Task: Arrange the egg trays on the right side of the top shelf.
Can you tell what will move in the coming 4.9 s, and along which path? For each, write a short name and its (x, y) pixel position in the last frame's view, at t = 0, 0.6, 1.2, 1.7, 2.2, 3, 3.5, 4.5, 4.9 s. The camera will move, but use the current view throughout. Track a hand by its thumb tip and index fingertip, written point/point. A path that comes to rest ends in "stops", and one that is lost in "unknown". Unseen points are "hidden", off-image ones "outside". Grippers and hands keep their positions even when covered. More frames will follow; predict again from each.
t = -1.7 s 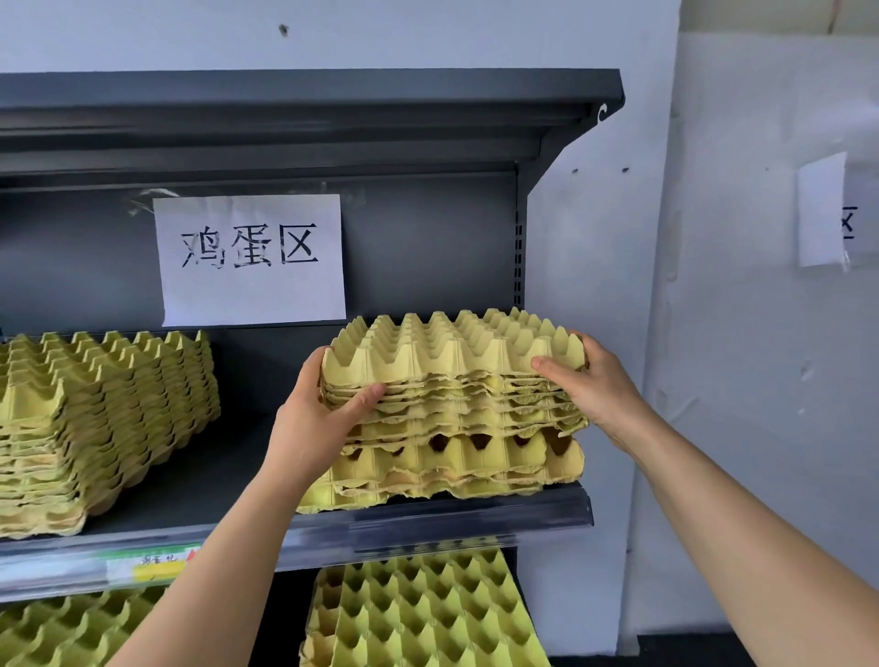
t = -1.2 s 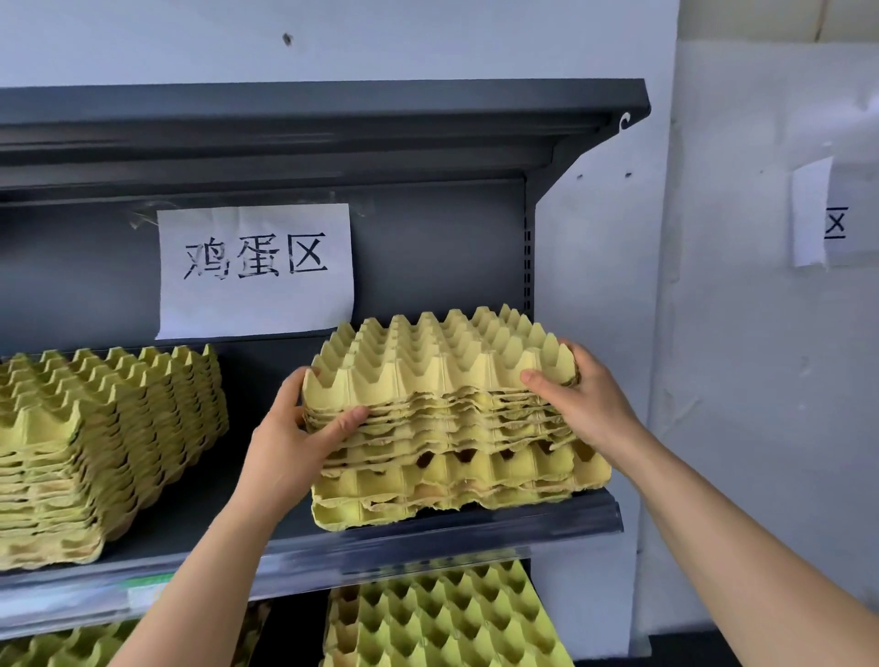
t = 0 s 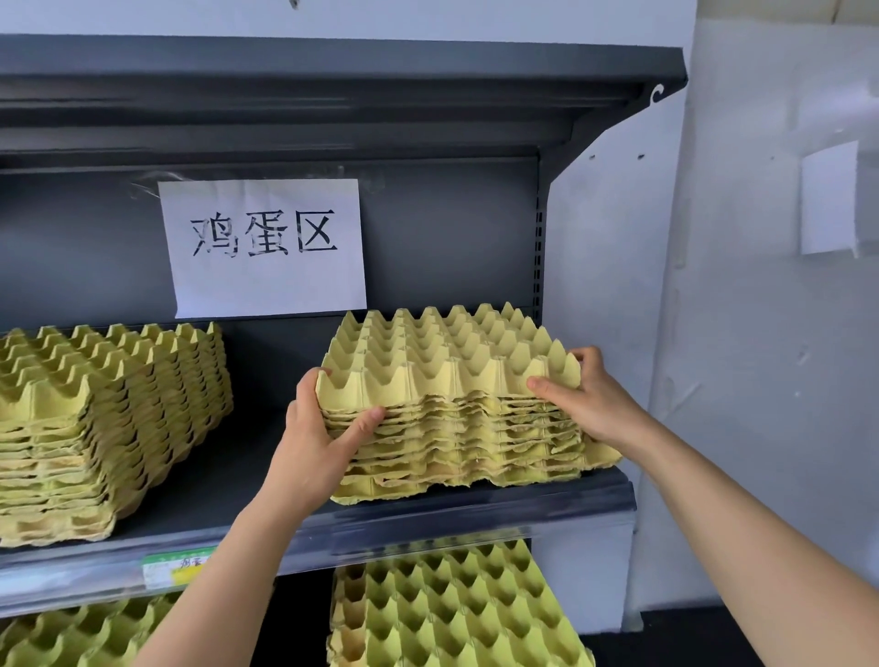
tall stack of yellow-green egg trays: (450, 392) (449, 376) (434, 363) (473, 351) (478, 393) (455, 369) (446, 395) (451, 444) (449, 442)
left hand: (384, 409)/(335, 370) (381, 388)/(334, 350) (370, 391)/(317, 353) (412, 377)/(358, 335) (429, 412)/(376, 373) (403, 389)/(346, 343) (388, 414)/(338, 375) (423, 333)/(407, 329) (421, 334)/(403, 324)
right hand: (525, 378)/(560, 353) (528, 358)/(542, 349) (520, 338)/(534, 318) (574, 338)/(581, 321) (571, 386)/(597, 363) (561, 366)/(566, 351) (531, 389)/(547, 377) (464, 332)/(466, 319) (463, 334)/(466, 321)

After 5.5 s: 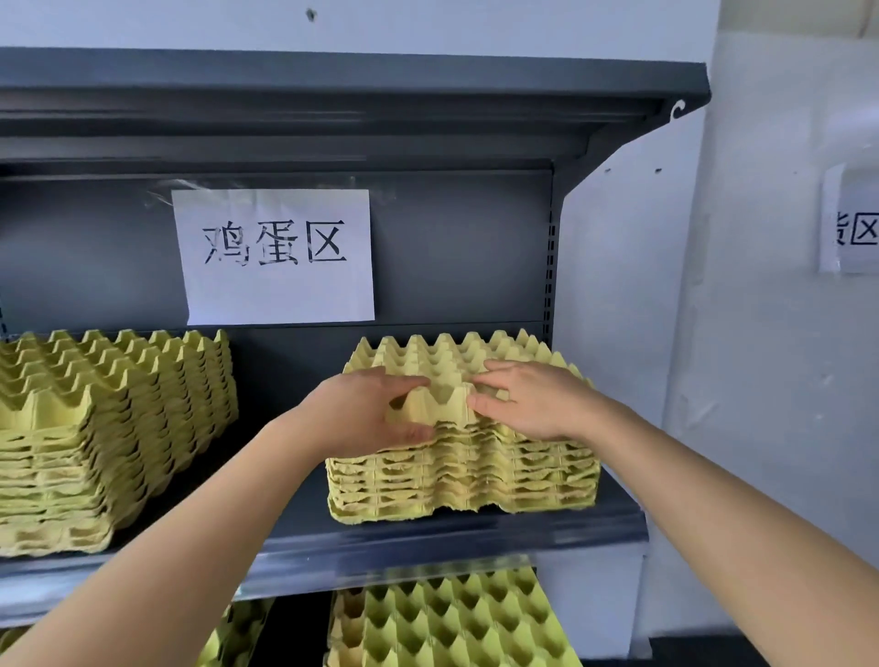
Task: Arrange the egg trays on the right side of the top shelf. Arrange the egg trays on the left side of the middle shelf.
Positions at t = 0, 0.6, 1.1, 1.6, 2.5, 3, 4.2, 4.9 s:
tall stack of yellow-green egg trays: (460, 424) (484, 382) stops
stack of green and yellow egg trays: (227, 635) (227, 635) (227, 635) outside outside outside outside outside
left hand: (438, 434)/(433, 378) (373, 515)/(358, 478) outside outside outside outside outside outside
right hand: (465, 394)/(466, 374) (438, 497)/(427, 455) outside outside/(210, 633) outside/(188, 639) outside/(191, 622) outside/(197, 647) outside

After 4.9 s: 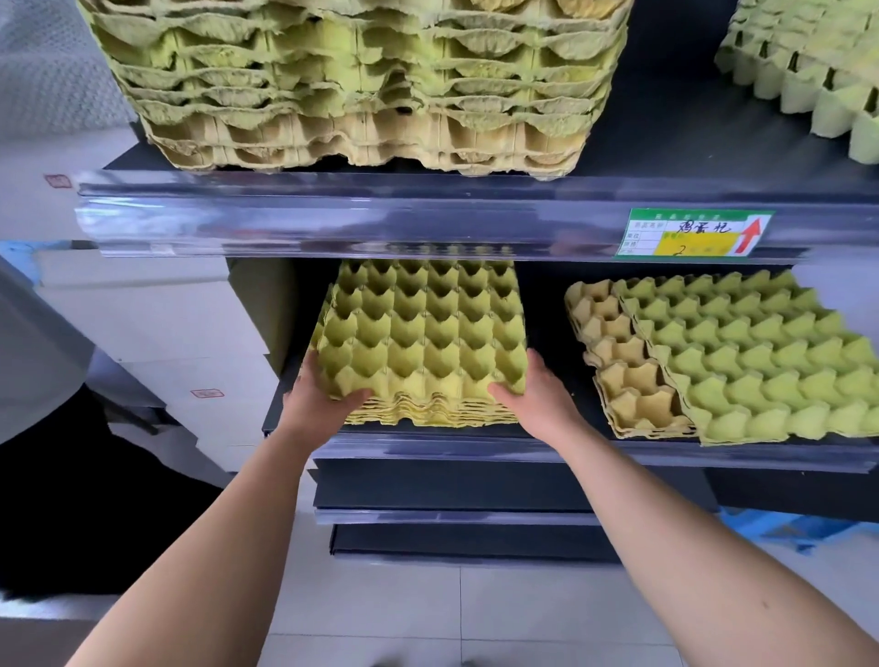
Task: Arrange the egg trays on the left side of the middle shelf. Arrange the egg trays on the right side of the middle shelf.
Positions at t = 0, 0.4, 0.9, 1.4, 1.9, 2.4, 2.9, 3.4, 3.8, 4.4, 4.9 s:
stack of green and yellow egg trays: (423, 338) (421, 343) (428, 337) (419, 329) (400, 341) (406, 342) (405, 336) (398, 334) (384, 336) stops
short stack of green egg trays: (755, 358) (755, 358) (755, 358) (755, 358) (755, 358) (755, 358) (755, 358) (755, 358) (755, 358) (721, 356) (715, 340)
left hand: (376, 392)/(326, 348) (372, 392)/(322, 372) (367, 367)/(338, 358) (351, 357)/(320, 345) (337, 377)/(293, 358) (363, 358)/(317, 320) (372, 397)/(304, 336) (363, 391)/(302, 346) (482, 388)/(456, 362) (738, 406)/(664, 375) (691, 374)/(662, 355)
right hand: (490, 381)/(531, 345) (481, 380)/(534, 343) (493, 361)/(539, 329) (486, 357)/(536, 324) (451, 380)/(504, 351) (432, 351)/(483, 308) (438, 384)/(482, 340) (452, 405)/(480, 366) (574, 385)/(568, 370) (860, 405)/outside (865, 372)/(876, 364)

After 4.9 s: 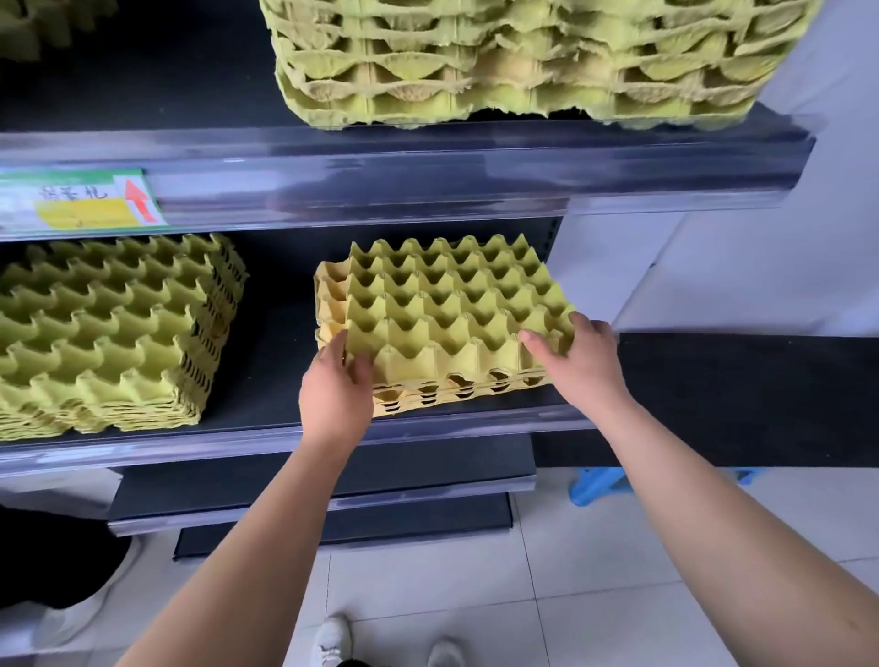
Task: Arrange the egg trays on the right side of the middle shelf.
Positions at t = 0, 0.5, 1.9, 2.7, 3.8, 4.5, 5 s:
short stack of green egg trays: (456, 309) (416, 312) (409, 313) (378, 307) (401, 307) (411, 305) (416, 302)
left hand: (360, 351)/(348, 332) (319, 370)/(324, 352) (311, 381)/(303, 354) (264, 374)/(248, 343) (290, 362)/(278, 326) (281, 360)/(270, 323) (422, 339)/(344, 346)
right hand: (523, 333)/(562, 323) (479, 337)/(526, 314) (485, 344)/(520, 315) (446, 329)/(486, 300) (462, 340)/(506, 310) (513, 310)/(514, 313) (510, 341)/(519, 310)

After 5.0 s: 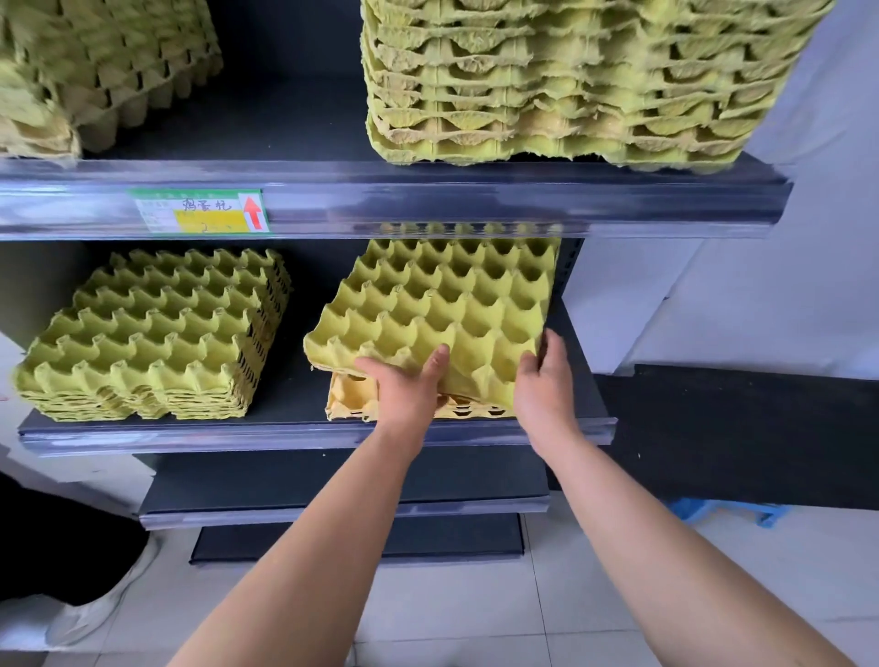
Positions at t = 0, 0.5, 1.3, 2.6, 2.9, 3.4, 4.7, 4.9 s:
short stack of green egg trays: (446, 316) (450, 341) (436, 313) (436, 317) (436, 316) (431, 319) (459, 323) (460, 323)
left hand: (456, 343)/(383, 349) (408, 369)/(341, 323) (372, 341)/(343, 323) (363, 355)/(350, 340) (356, 354)/(348, 342) (363, 370)/(340, 345) (394, 371)/(378, 360) (403, 371)/(384, 362)
right hand: (532, 350)/(541, 324) (543, 334)/(577, 334) (505, 348)/(538, 345) (514, 364)/(528, 352) (511, 360)/(528, 350) (500, 368)/(518, 357) (530, 363)/(550, 341) (529, 357)/(550, 344)

